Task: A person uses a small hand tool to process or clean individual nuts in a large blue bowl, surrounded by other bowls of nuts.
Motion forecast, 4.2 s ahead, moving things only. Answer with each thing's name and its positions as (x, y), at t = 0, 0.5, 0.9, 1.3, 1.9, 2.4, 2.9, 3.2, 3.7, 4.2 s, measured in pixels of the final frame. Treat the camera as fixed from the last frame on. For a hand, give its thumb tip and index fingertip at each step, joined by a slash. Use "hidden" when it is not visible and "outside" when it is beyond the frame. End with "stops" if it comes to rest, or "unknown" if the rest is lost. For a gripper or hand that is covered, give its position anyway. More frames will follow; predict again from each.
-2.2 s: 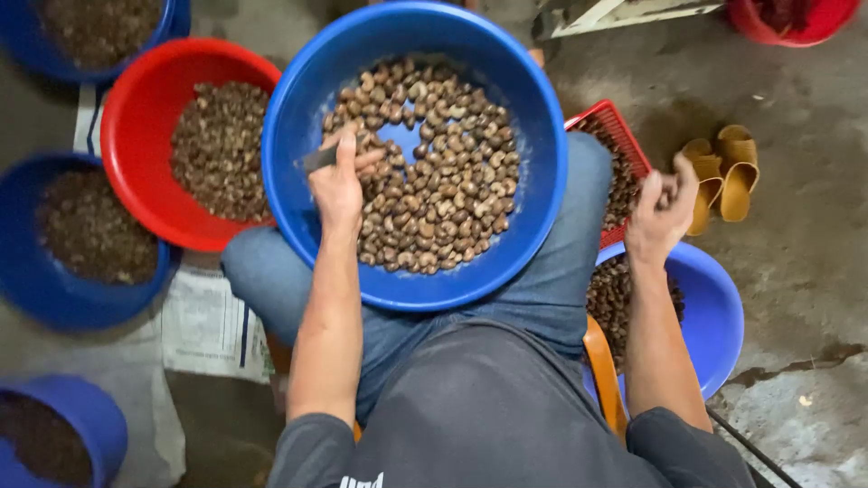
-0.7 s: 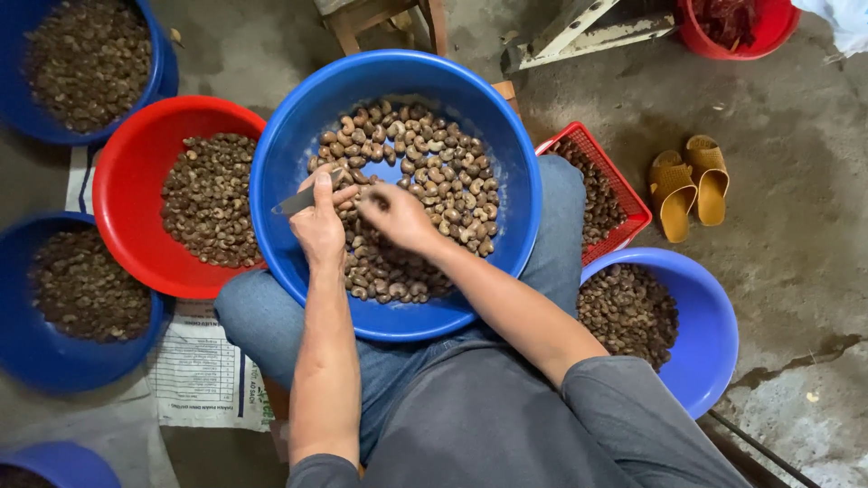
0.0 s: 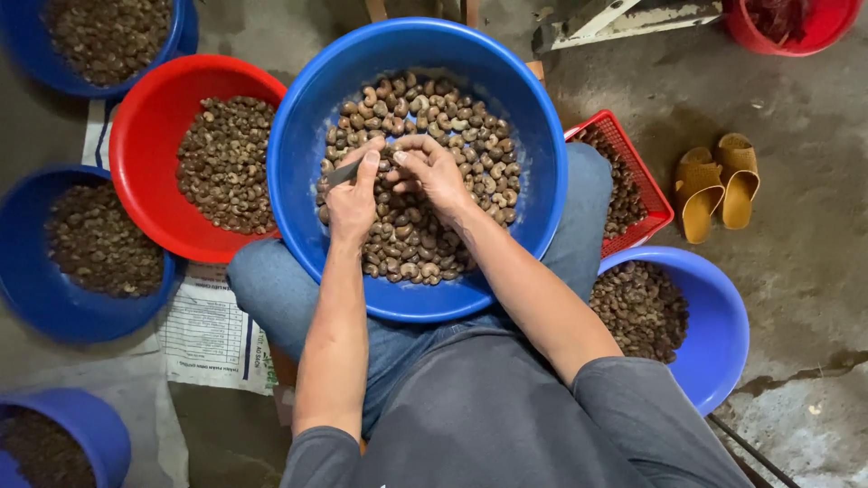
left hand: (371, 151)/(379, 139) (373, 153)/(382, 142) (375, 154)/(384, 144) (372, 155)/(380, 147) (371, 153)/(379, 144) (376, 161)/(381, 153) stops
right hand: (396, 153)/(396, 145) (398, 150)/(394, 137) (405, 144)/(397, 126) (385, 161)/(390, 128) (387, 166)/(384, 140) stops

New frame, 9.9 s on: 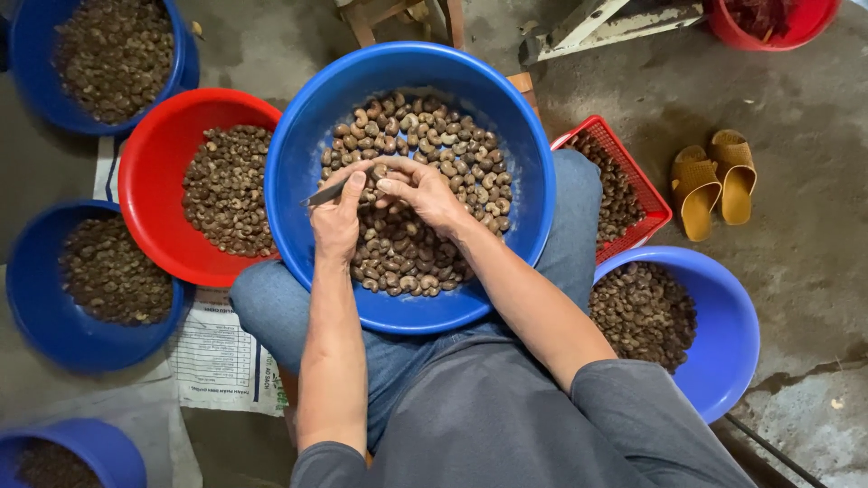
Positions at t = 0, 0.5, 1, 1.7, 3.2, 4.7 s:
brown cashew nut: (378, 172) (380, 170) (379, 167) (379, 163) (412, 160) hidden
left hand: (361, 173)/(367, 161) (360, 173)/(368, 163) (363, 175)/(369, 163) (355, 170)/(364, 159) (338, 168)/(345, 160) (331, 165)/(338, 153)
right hand: (381, 182)/(375, 157) (382, 179)/(377, 158) (387, 167)/(377, 155) (389, 166)/(375, 152) (405, 170)/(409, 142) (423, 219)/(390, 208)

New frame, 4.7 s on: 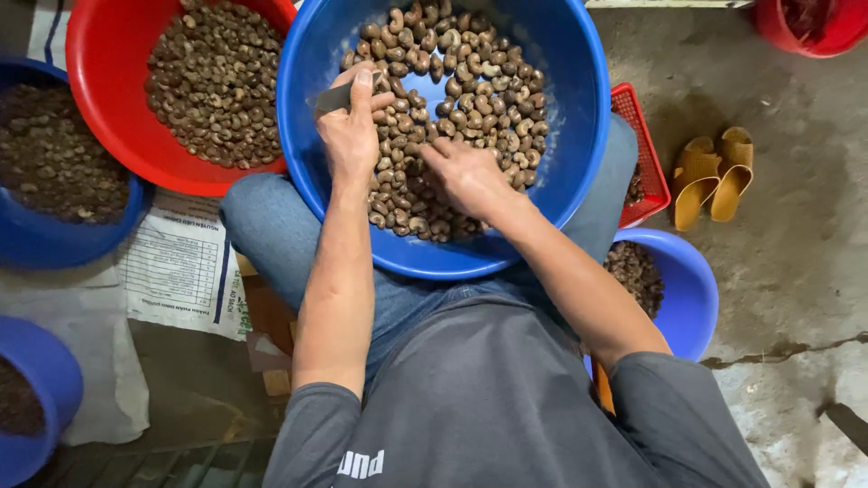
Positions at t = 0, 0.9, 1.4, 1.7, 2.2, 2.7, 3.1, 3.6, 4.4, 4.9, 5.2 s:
small metal knife: (334, 99) (388, 129) (381, 133) (371, 130) (376, 128) (372, 128) (375, 130) (381, 132) (371, 132) stops
brown cashew nut: hidden (441, 116) (426, 110) (412, 111) (420, 115) (423, 117) (425, 116) (426, 111) (426, 112) (424, 108) (427, 105)
left hand: (363, 76)/(369, 63) (433, 110)/(445, 99) (420, 113)/(429, 100) (407, 108)/(411, 96) (417, 112)/(419, 104) (412, 110)/(415, 100) (411, 112)/(417, 103) (420, 115)/(424, 105) (412, 112)/(419, 102) (412, 110)/(419, 97) (410, 105)/(418, 94)
right hand: (447, 162)/(413, 143) (444, 116)/(442, 86) (428, 109)/(424, 81) (414, 113)/(409, 89) (413, 122)/(414, 88) (423, 129)/(419, 93) (423, 124)/(420, 91) (425, 123)/(422, 93) (426, 114)/(420, 91) stops

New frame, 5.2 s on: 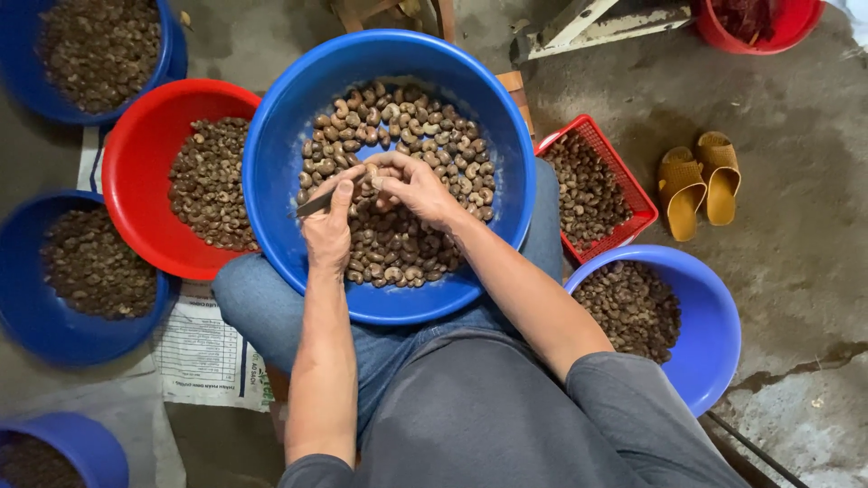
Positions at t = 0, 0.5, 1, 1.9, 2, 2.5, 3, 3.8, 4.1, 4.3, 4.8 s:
small metal knife: (317, 203) (308, 201) (313, 198) (319, 196) (322, 195) (323, 198) (329, 198) (336, 199) (332, 200) (326, 199) (324, 201)
brown cashew nut: (373, 172) (494, 146) hidden hidden hidden hidden hidden hidden hidden hidden hidden
left hand: (348, 177)/(356, 167) (335, 176)/(340, 170) (335, 179)/(344, 170) (336, 177)/(341, 166) (339, 177)/(345, 167) (348, 174)/(358, 164) (357, 178)/(361, 166) (368, 181)/(373, 173) (361, 178)/(368, 171) (358, 178)/(363, 170) (354, 180)/(363, 170)
right hand: (374, 180)/(366, 161) (489, 155)/(501, 131) (624, 276)/(639, 273) (396, 225)/(377, 201) (395, 223)/(379, 206) (380, 174)/(380, 165) (367, 184)/(370, 150) (379, 194)/(370, 162) (378, 198)/(369, 164) (377, 197)/(367, 165) (378, 182)/(372, 154)

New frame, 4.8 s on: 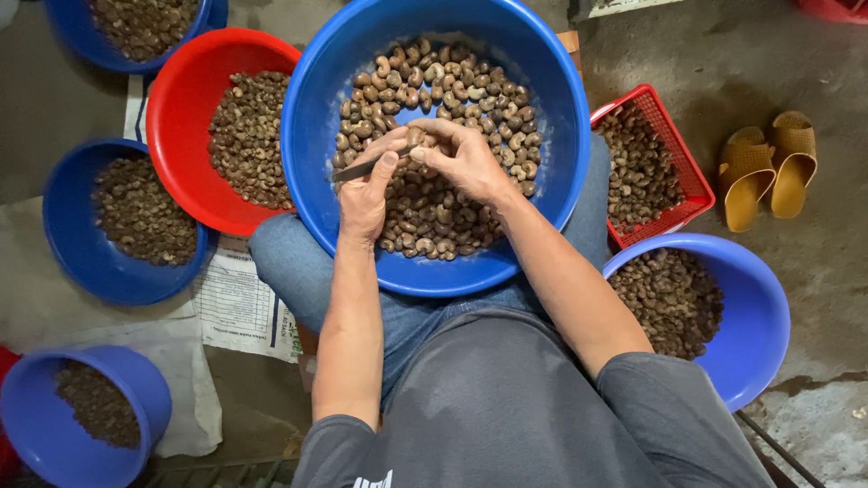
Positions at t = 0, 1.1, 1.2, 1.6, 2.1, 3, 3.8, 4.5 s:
small metal knife: (361, 169) (367, 168) (364, 168) (360, 168) (359, 168) (356, 170) (353, 164) (324, 159)
brown cashew nut: (416, 144) (416, 154) (413, 154) (414, 152) (412, 151) (417, 141) (444, 123) hidden
left hand: (393, 149)/(403, 139) (402, 152)/(407, 142) (399, 150)/(403, 141) (399, 148)/(404, 139) (395, 148)/(400, 139) (389, 147)/(397, 134) (382, 140)/(388, 131) (349, 139)/(359, 129)
right hand: (417, 152)/(413, 121) (406, 164)/(403, 131) (407, 169)/(404, 136) (410, 169)/(406, 136) (405, 165)/(403, 130) (412, 155)/(403, 128) (440, 133)/(435, 109) (656, 259)/(667, 264)

